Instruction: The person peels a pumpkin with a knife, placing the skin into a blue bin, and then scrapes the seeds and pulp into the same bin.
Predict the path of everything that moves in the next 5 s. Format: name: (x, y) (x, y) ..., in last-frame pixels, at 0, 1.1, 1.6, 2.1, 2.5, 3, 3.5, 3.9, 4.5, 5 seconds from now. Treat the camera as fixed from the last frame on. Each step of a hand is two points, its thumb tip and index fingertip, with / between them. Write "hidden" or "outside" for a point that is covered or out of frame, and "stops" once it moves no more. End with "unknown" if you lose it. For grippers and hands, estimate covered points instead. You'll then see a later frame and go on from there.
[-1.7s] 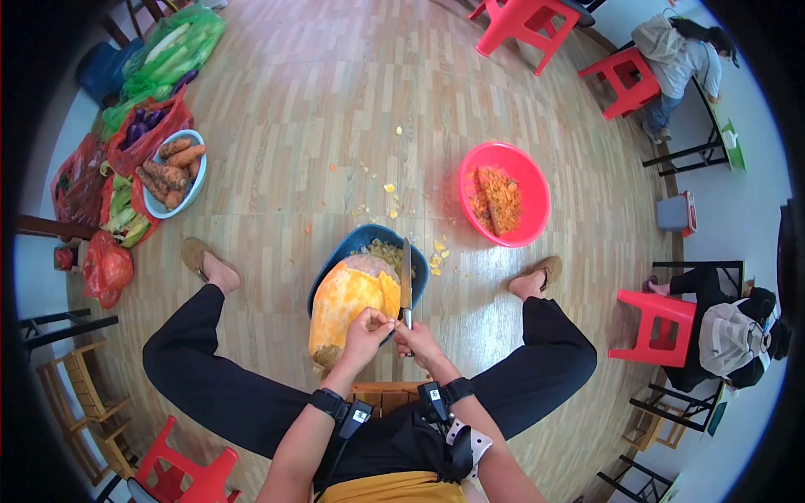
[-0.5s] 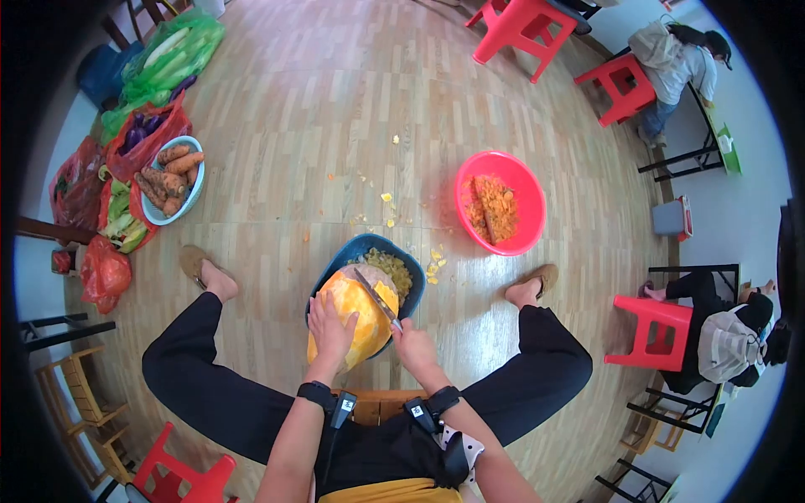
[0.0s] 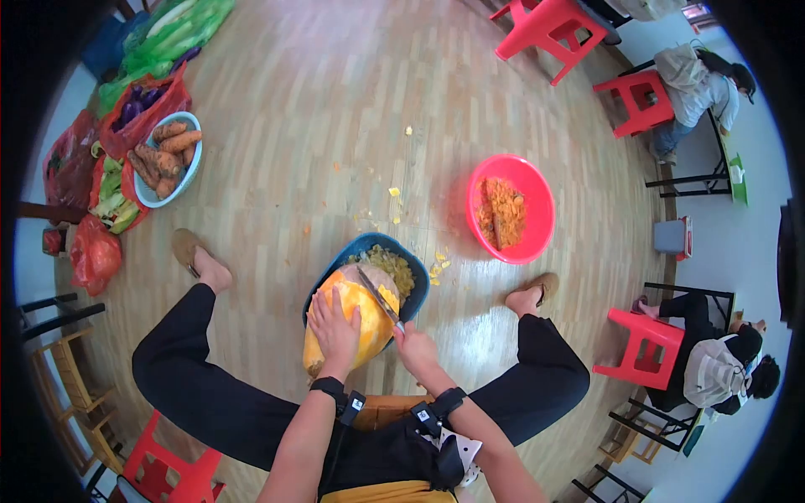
steel kitchen knife: (382, 302) (377, 302) (395, 290) (376, 305) (390, 288) (393, 301) (391, 312) (392, 310) (377, 305) (378, 301)
right hand: (395, 329)/(408, 333) (389, 328)/(402, 331) (405, 312)/(415, 320) (393, 331)/(406, 334) (398, 314)/(410, 320) (404, 326)/(413, 331) (396, 339)/(401, 345) (399, 337)/(407, 341) (388, 328)/(401, 333) (390, 327)/(403, 332)

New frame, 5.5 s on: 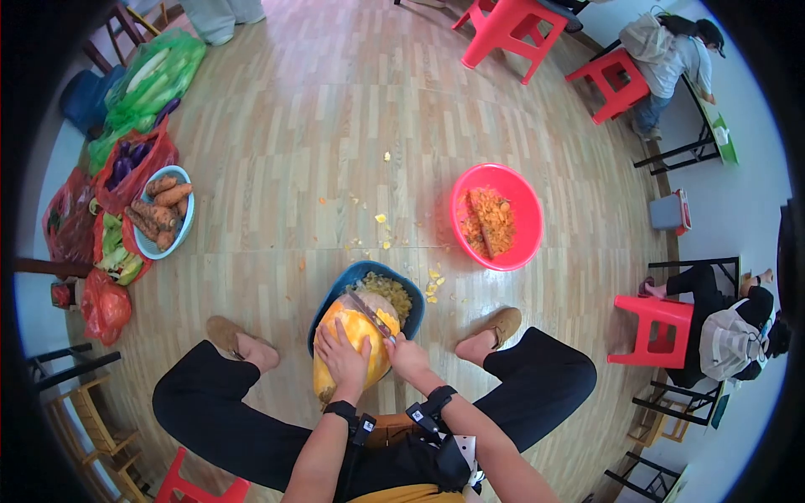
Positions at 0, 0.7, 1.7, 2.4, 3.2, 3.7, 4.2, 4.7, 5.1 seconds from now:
steel kitchen knife: (375, 319) (377, 326) (378, 333) (374, 308) (370, 329) (361, 317) (392, 343) (393, 330) (402, 331)
right hand: (385, 341)/(398, 345) (387, 349)/(399, 354) (392, 357)/(404, 361) (383, 322)/(392, 328) (387, 351)/(402, 352) (373, 338)/(389, 341) (394, 349)/(396, 364) (396, 342)/(391, 360) (403, 343)/(403, 349)

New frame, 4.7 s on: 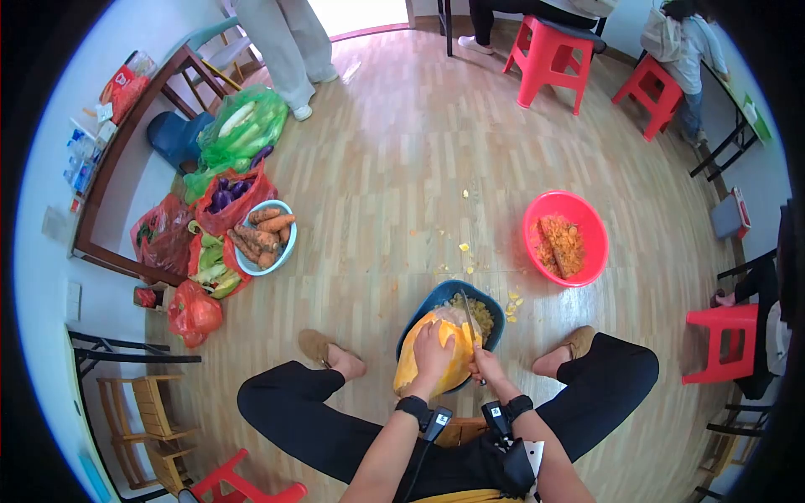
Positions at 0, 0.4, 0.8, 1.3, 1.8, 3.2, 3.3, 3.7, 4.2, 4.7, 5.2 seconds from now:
steel kitchen knife: (473, 333) (481, 338) (469, 324) (483, 326) (489, 343) (463, 331) (463, 330) (464, 316) (471, 335) (462, 331) (472, 340)
left hand: (456, 343)/(437, 325) (432, 382)/(407, 350) (434, 386)/(412, 357) (420, 388)/(401, 342) (424, 386)/(398, 339) (457, 370)/(436, 322) (457, 369)/(436, 321) (454, 368)/(431, 325) (458, 373)/(432, 324) (460, 371)/(435, 322) unknown
right hand: (475, 343)/(470, 362) (481, 347)/(482, 356) (469, 331)/(470, 337) (488, 342)/(491, 347) (494, 357)/(495, 364) (471, 355)/(481, 355) (471, 353)/(481, 354) (471, 333)/(474, 343) (482, 357)/(491, 360) (472, 352)/(482, 352) (482, 358)/(491, 360)

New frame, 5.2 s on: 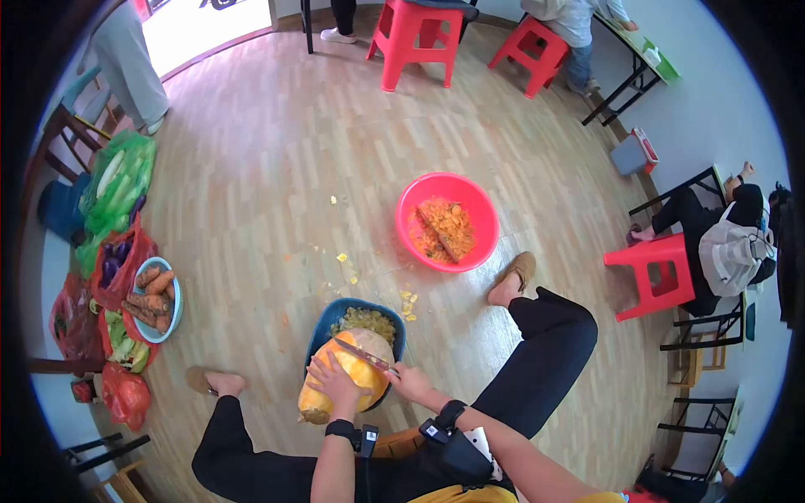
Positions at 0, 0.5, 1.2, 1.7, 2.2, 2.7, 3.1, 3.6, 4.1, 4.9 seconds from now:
steel kitchen knife: (369, 358) (363, 355) (362, 349) (366, 354) (361, 355) (390, 345) (357, 355) (350, 347) (356, 356) (374, 337)
right hand: (384, 375)/(396, 373) (377, 374)/(390, 376) (365, 360)/(379, 362) (381, 373)/(394, 372) (375, 374)/(388, 369) (405, 362)/(416, 368) (377, 372)/(387, 370) (369, 364)/(381, 361) (375, 370)/(388, 370) (376, 348)/(384, 350)

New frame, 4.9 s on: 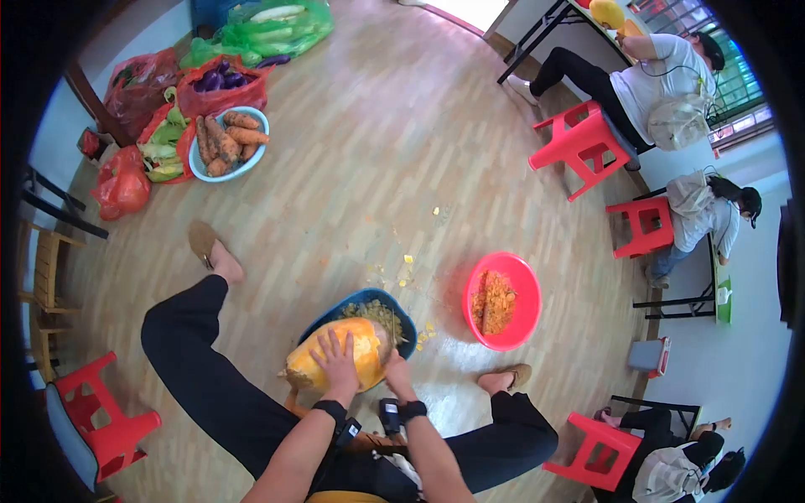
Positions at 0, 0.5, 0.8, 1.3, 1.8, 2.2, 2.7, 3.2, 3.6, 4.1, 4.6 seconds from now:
partly peeled pumpkin: (340, 355) (340, 354) (341, 354) (340, 356) (341, 356) (342, 357) (342, 359) (342, 355) (352, 346) stops
steel kitchen knife: (390, 341) (376, 351) (373, 352) (392, 345) (374, 353) (368, 339) (373, 353) (391, 355) (376, 353) stops
right hand: (387, 351)/(387, 357) (384, 378)/(390, 383) (378, 380)/(386, 385) (392, 362)/(398, 366) (381, 379)/(389, 385) (372, 364)/(380, 369) (377, 379)/(386, 384) (396, 373)/(397, 382) (386, 381)/(391, 386) stops

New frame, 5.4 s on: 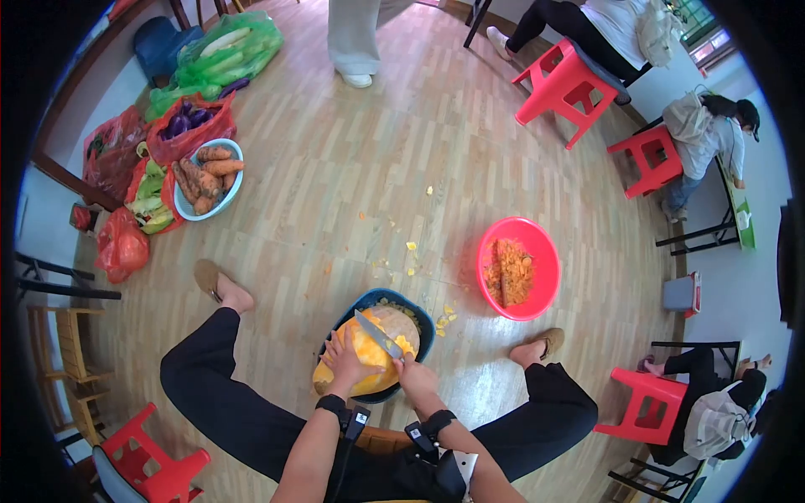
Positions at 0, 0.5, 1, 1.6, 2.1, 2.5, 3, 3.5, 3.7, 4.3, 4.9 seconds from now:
steel kitchen knife: (382, 340) (392, 342) (418, 343) (397, 340) (397, 343) (395, 344) (394, 335) (395, 333) (402, 347) (414, 354) (399, 352)
left hand: (382, 374)/(345, 328) (376, 381)/(338, 335) (355, 394)/(331, 367) (352, 390)/(311, 369) (361, 390)/(316, 353) (373, 393)/(348, 339) (384, 392)/(364, 336) (387, 393)/(367, 337) (386, 396)/(368, 340) (381, 401)/(367, 347) (380, 404)/(367, 346)
right hand: (395, 362)/(406, 365) (401, 360)/(409, 365) (418, 354)/(412, 371) (409, 361)/(410, 369) (407, 364)/(413, 375) (406, 363)/(415, 374) (402, 354)/(412, 364) (407, 352)/(413, 361) (411, 369)/(422, 370) (412, 371)/(417, 375) (406, 381)/(415, 380)

